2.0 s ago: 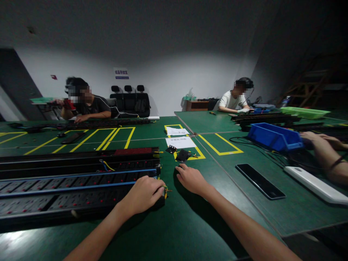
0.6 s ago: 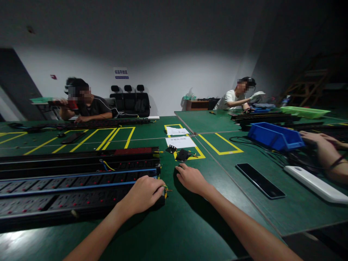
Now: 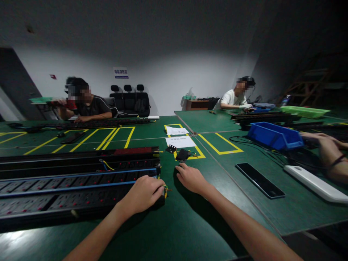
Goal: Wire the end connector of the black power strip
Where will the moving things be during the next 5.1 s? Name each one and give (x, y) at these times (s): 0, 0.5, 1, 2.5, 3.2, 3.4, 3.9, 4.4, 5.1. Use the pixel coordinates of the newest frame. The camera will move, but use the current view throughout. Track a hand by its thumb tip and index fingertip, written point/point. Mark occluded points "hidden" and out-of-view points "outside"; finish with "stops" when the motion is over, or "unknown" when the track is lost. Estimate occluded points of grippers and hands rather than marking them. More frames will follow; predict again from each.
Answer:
left hand: (164, 188)/(165, 191) (164, 188)/(165, 191) (164, 188)/(165, 191) (163, 190)/(163, 192) (162, 189)/(165, 188) (159, 187)/(162, 184) (160, 182)/(160, 184) (161, 184)/(160, 187) (163, 187)/(160, 190)
right hand: (179, 173)/(176, 169) (178, 173)/(176, 169) (179, 173)/(176, 169) (173, 174)/(172, 176) (166, 190)/(168, 190) (167, 189)/(168, 190) (165, 191)/(167, 192) stops

